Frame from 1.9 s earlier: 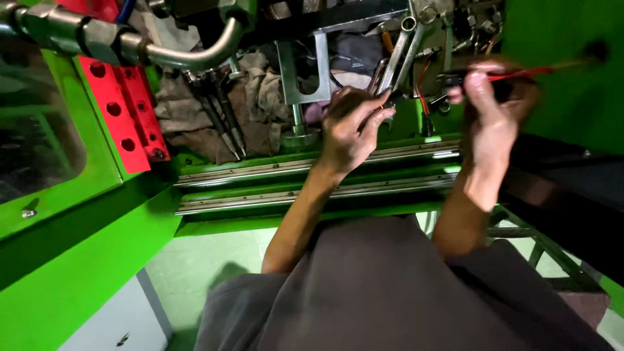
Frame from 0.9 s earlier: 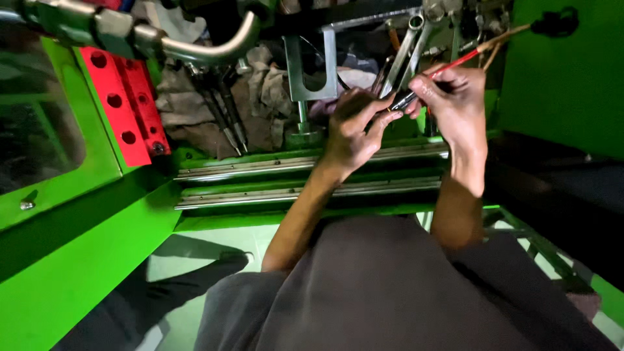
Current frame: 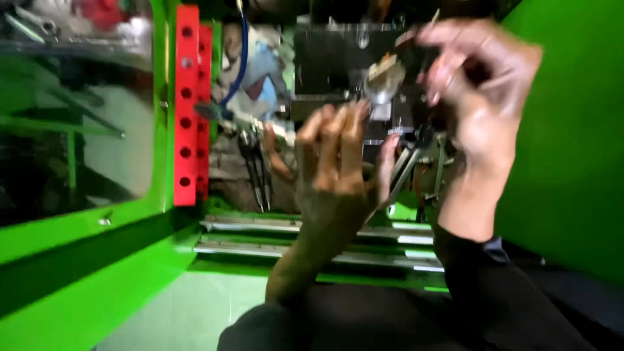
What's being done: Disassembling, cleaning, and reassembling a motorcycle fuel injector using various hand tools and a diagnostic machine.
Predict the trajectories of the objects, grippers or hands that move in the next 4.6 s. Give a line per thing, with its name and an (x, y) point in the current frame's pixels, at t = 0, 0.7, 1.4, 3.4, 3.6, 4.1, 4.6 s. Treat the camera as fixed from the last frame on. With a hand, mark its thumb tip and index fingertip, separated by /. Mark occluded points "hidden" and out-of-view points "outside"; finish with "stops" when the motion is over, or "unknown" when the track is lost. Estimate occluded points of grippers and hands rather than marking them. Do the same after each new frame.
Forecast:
red adapter cable with black connectors: (421, 49) (410, 35) (416, 38) hidden hidden hidden hidden
dark-framed sliding glass door: (528, 287) (528, 287) (528, 287) (528, 287) (501, 296) (461, 312) (322, 293)
left hand: (390, 135)/(362, 114) (378, 126)/(377, 130) (372, 153)/(364, 149) (357, 273)/(363, 270) (342, 295)/(346, 294) (326, 308)/(325, 302) (239, 295)/(229, 288)
right hand: (434, 55)/(431, 39) (426, 85)/(414, 65) (423, 94)/(428, 55) (568, 333)/(554, 333) (532, 313)/(541, 329) (313, 328)/(349, 317) (208, 346)/(203, 334)

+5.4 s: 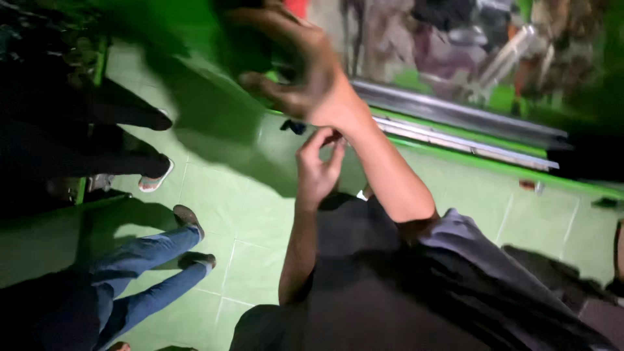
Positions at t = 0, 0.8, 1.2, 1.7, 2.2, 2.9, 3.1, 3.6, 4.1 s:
dark-framed sliding glass door: (429, 59) (566, 123) stops
left hand: (342, 141)/(341, 138) (545, 258)/(551, 252) outside outside outside outside outside outside outside
right hand: (244, 74)/(236, 16) (619, 285)/outside outside outside outside outside outside outside outside

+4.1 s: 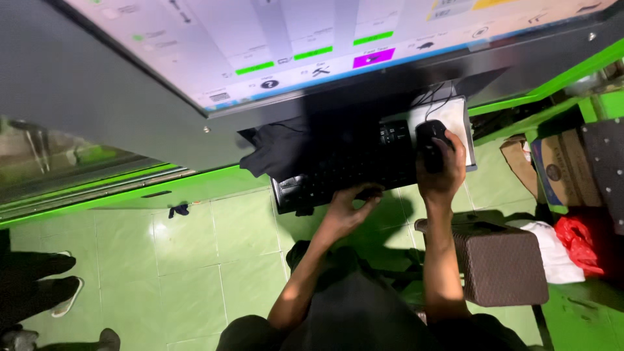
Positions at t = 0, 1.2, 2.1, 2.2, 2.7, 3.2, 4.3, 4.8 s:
left hand: (380, 199)/(383, 188) (204, 338)/(200, 332) outside outside outside outside outside outside
right hand: (424, 150)/(436, 140) (180, 335)/(176, 330) outside outside outside outside outside outside

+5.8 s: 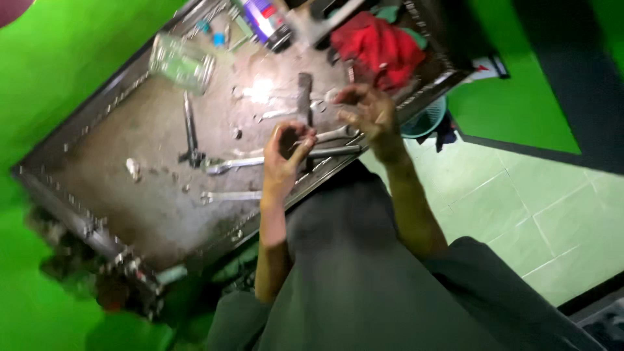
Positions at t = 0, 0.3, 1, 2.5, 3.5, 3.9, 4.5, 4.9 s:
left hand: (306, 137)/(306, 135) (252, 153)/(249, 149) (196, 187)/(186, 184) (234, 173)/(229, 169) (268, 148)/(264, 142) (333, 124)/(328, 116) (328, 124)/(321, 120) (321, 128)/(316, 124)
right hand: (338, 111)/(341, 92) (298, 91)/(296, 86) (228, 135)/(226, 129) (277, 143)/(277, 133) (305, 125)/(302, 119) (362, 90)/(357, 85) (363, 91)/(358, 87) (357, 92)/(352, 88)

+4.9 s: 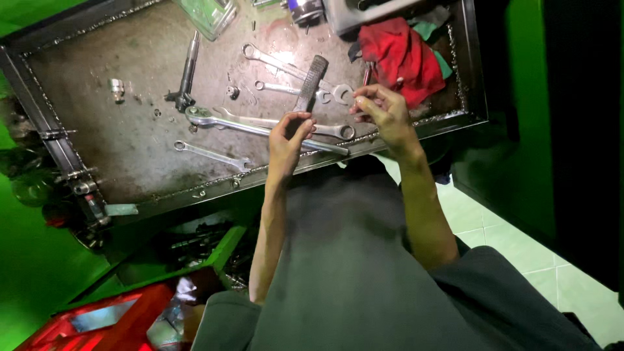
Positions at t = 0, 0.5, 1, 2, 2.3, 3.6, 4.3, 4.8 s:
right hand: (358, 97)/(356, 91) (352, 92)/(350, 87) (349, 89)/(348, 84) (348, 85)/(346, 81) (346, 86)/(345, 82) (338, 92)/(336, 87) stops

